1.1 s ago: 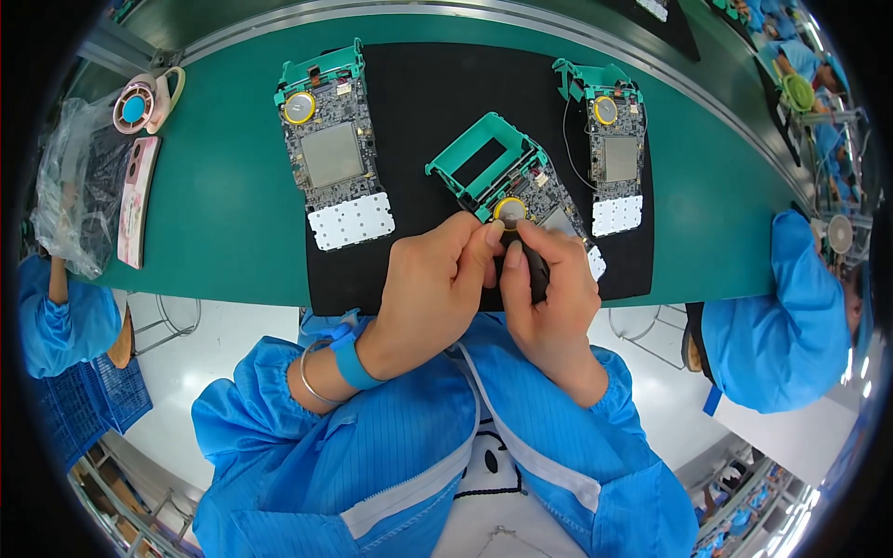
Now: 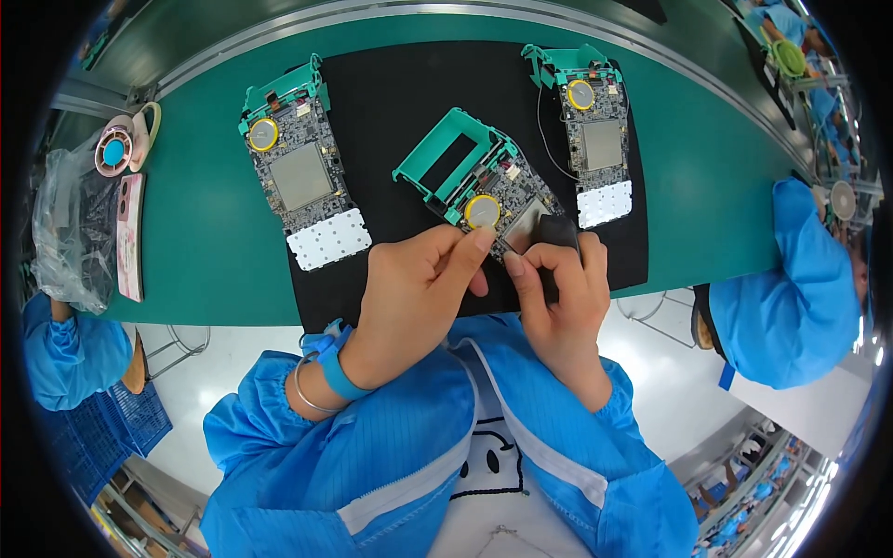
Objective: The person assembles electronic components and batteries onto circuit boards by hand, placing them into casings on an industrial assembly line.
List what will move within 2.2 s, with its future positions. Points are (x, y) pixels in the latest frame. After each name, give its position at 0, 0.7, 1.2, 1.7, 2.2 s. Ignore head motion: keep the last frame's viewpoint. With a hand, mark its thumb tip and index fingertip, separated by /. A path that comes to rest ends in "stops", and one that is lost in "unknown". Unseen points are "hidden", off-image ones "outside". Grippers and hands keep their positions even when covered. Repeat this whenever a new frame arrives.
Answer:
circuit board with green casing: (491, 188) (492, 188) (493, 187) (478, 188) (473, 181)
small black hand tool: (554, 240) (537, 282) (535, 283) hidden hidden
left hand: (482, 239)/(472, 277) (489, 241)/(476, 267) (489, 240)/(477, 263) (463, 219)/(446, 242) (477, 222)/(449, 241)
right hand: (511, 257)/(528, 257) (512, 263)/(523, 240) (512, 257)/(523, 236) (565, 243)/(557, 233) (525, 297)/(503, 279)

